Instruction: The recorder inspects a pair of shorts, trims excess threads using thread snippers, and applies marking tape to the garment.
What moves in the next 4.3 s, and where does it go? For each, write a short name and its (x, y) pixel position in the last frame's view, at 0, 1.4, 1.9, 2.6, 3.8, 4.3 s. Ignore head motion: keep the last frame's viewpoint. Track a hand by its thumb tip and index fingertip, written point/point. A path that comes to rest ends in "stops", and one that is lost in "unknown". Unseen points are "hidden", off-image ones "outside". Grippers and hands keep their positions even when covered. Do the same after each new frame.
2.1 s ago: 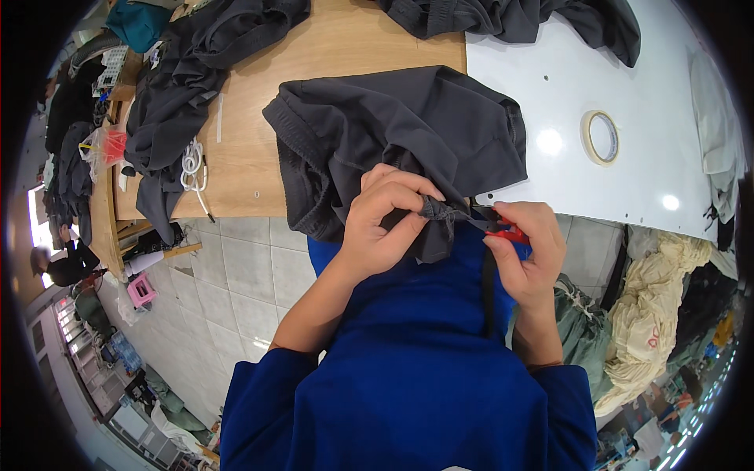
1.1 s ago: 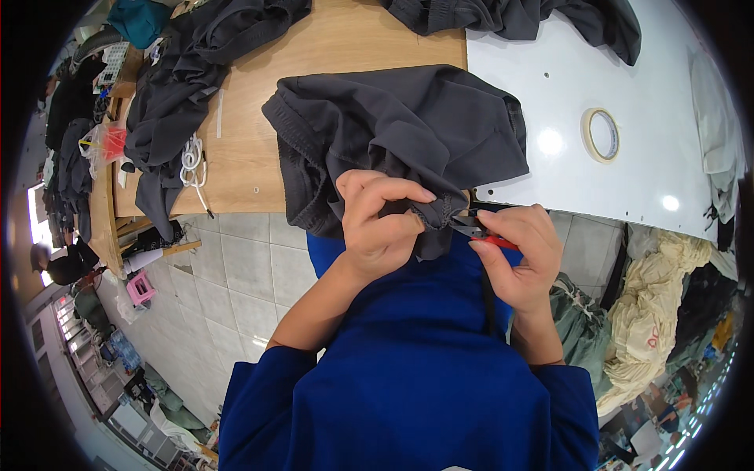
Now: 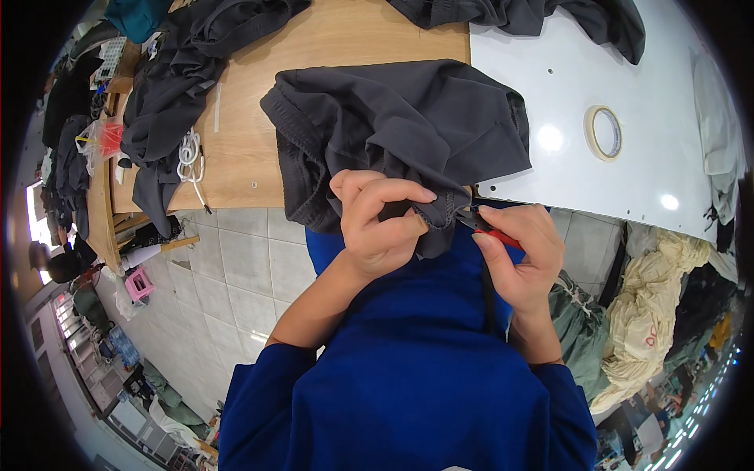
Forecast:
red thread snippers: (491, 232) (485, 225) (485, 224) (509, 214) (463, 185) (474, 197)
left hand: (418, 216)/(423, 225) (421, 213)/(419, 214) (427, 214)/(426, 218) (429, 214)/(430, 211) (412, 196)/(420, 161) (402, 170)/(408, 176)
right hand: (476, 236)/(486, 212) (469, 232)/(486, 206) (465, 231)/(482, 201) (480, 230)/(506, 186) (430, 187)/(431, 155) (459, 205)/(472, 158)

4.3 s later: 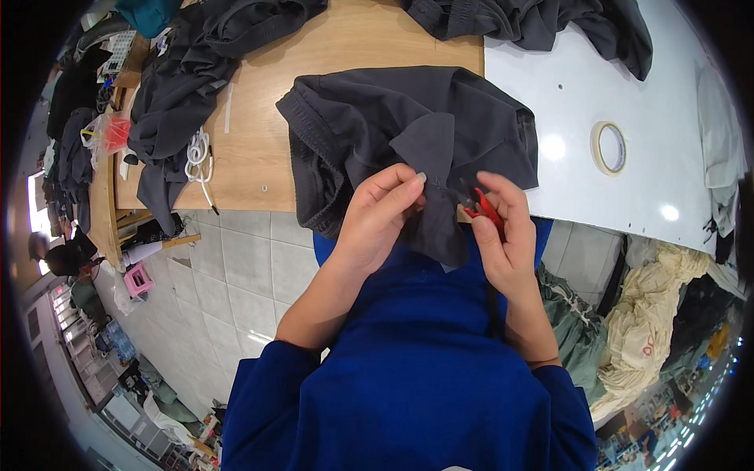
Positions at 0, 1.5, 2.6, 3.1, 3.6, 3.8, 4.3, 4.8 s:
dark gray shorts: (406, 139) (406, 142) (334, 137) (340, 130) (351, 128) (345, 117) (361, 108) (389, 107)
red thread snippers: (485, 210) (470, 222) (563, 186) (525, 158) (502, 170) (522, 188) (522, 199) (557, 195)
left hand: (416, 181)/(422, 187) (427, 196)/(434, 195) (198, 147)/(209, 123) (448, 129)/(451, 94) (432, 141)/(427, 131) (418, 133)/(396, 129) (428, 152)/(406, 124) (367, 139)/(388, 126)
right hand: (470, 217)/(484, 171) (473, 238)/(477, 208) (561, 169)/(542, 163) (523, 141)/(511, 121) (493, 168)/(481, 161) (516, 175)/(488, 167) (530, 184)/(504, 144) (575, 180)/(552, 142)

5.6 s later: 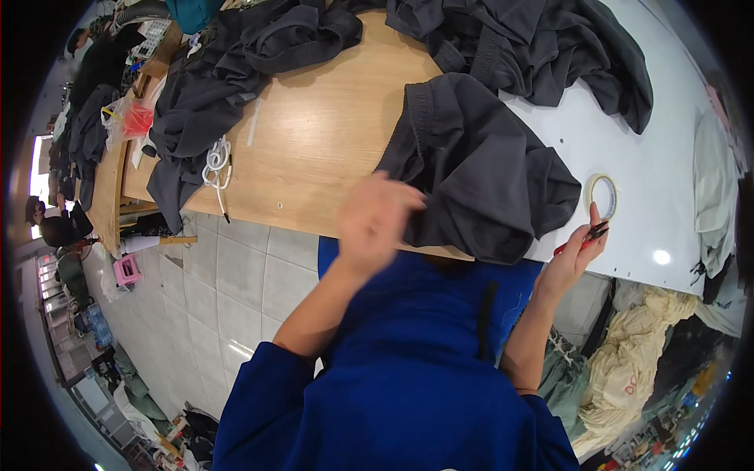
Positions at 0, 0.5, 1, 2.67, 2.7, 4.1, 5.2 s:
dark gray shorts: (481, 171) (489, 157) (469, 179) (481, 207) (480, 207) (452, 204) (468, 191)
red thread snippers: (583, 239) (451, 190) (514, 213) (538, 255) (539, 257) (566, 255) (559, 242)
left hand: (407, 202)/(414, 196) (404, 161)/(403, 154) (421, 207)/(424, 173) (420, 251)/(428, 188) (423, 250)/(430, 191) (336, 191)/(376, 173) (459, 253)/(453, 212)
right hand: (588, 226)/(597, 210) (442, 186)/(440, 166) (506, 187)/(488, 161) (551, 254)/(507, 205) (551, 255)/(508, 206) (595, 235)/(604, 217) (582, 227)/(585, 210)

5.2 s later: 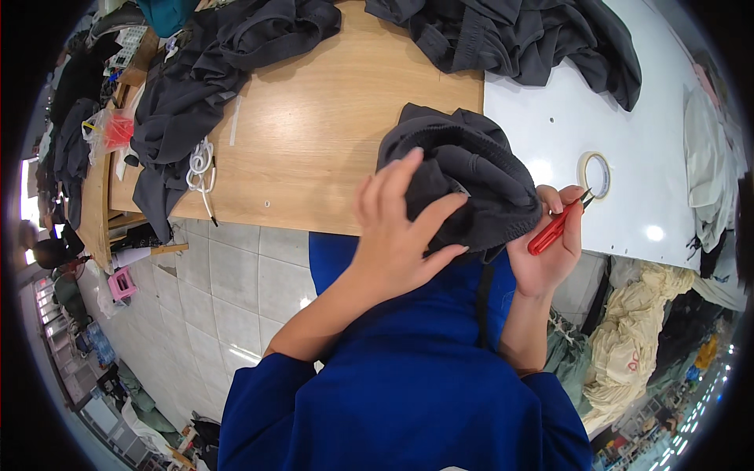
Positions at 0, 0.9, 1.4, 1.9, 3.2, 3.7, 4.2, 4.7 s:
dark gray shorts: (462, 177) (486, 216) (471, 197) (453, 187) (466, 193) (474, 204) (422, 188) (379, 184)
red thread snippers: (557, 224) (593, 251) (561, 211) (532, 224) (594, 205) (565, 200) (550, 167) (533, 176)
left hand: (455, 241)/(447, 199) (502, 201)/(479, 151) (473, 235)/(453, 150) (459, 211)/(464, 178) (408, 137)/(432, 109) (479, 223)/(478, 175) (396, 153)/(404, 130) (274, 155)/(297, 112)
right hand: (580, 208)/(583, 191) (543, 236)/(550, 203) (530, 208)/(525, 192) (479, 226)/(507, 202) (518, 203)/(535, 161) (498, 198)/(517, 168) (526, 167)/(546, 139) (574, 176)/(588, 171)

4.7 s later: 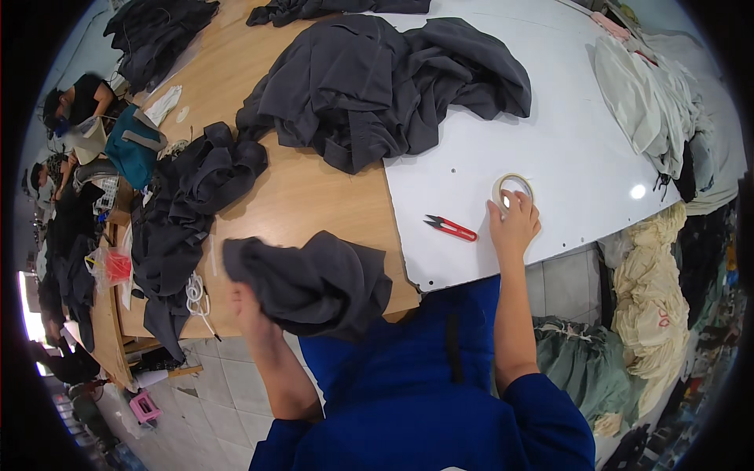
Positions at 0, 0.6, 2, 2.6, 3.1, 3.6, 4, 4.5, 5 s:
dark gray shorts: (316, 285) (328, 287) (326, 292) (360, 292) (363, 297) (355, 299) (347, 288) (340, 296) (349, 302)
roll of masking tape: (514, 194) (474, 219) (440, 268) (450, 282) (455, 278) (455, 253) (415, 253) (404, 268) (412, 297)
left hand: (239, 284)/(246, 250) (413, 271)/(407, 263) (410, 261)/(408, 244) (378, 254)/(381, 241) (374, 270)/(379, 254) (370, 321)/(380, 307) (408, 347)/(427, 337) (425, 340)/(427, 313) (439, 355)/(452, 336)
right hand: (497, 204)/(507, 193) (521, 224)/(503, 218) (484, 277)/(471, 268) (459, 304)/(465, 295) (464, 302)/(472, 292) (455, 287)/(464, 273) (422, 293)/(435, 276) (421, 310)/(427, 296) (429, 335)/(433, 311)

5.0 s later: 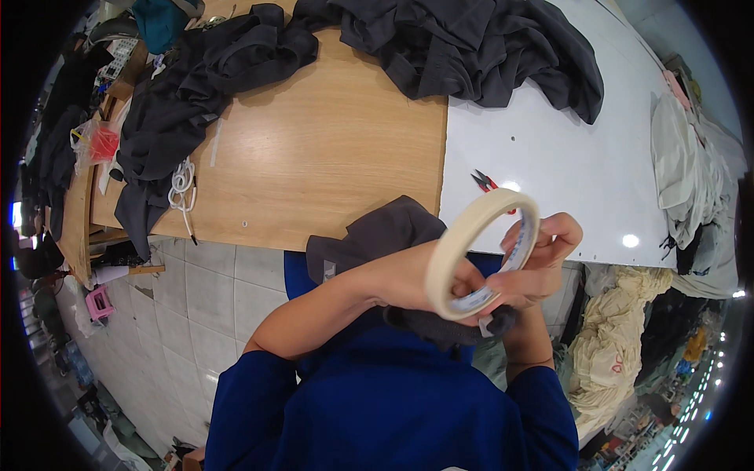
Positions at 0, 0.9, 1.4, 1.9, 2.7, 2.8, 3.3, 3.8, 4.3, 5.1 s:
dark gray shorts: (383, 235) (347, 234) (355, 236) (376, 262) (387, 269) (387, 269) (385, 270) (382, 268) (393, 261) (386, 263)
roll of masking tape: (483, 253) (521, 303) (503, 320) (464, 303) (464, 234) (465, 232) (458, 232) (446, 234) (444, 223) (416, 219)
left hand: (472, 325)/(487, 309) (450, 240)/(456, 219) (447, 246)/(456, 230) (444, 247)/(452, 232) (410, 235)/(423, 218) (411, 241)/(427, 220) (400, 248)/(426, 233) (396, 231)/(388, 205) (394, 238)/(341, 165) (393, 240)/(327, 168)
right hand: (471, 301)/(488, 276) (555, 340)/(507, 283) (487, 377)/(460, 305) (448, 314)/(447, 294) (455, 262)/(455, 234) (446, 261)/(454, 234) (421, 246)/(446, 230) (429, 237)/(434, 228) (425, 234)/(432, 226) (407, 241)/(404, 226)

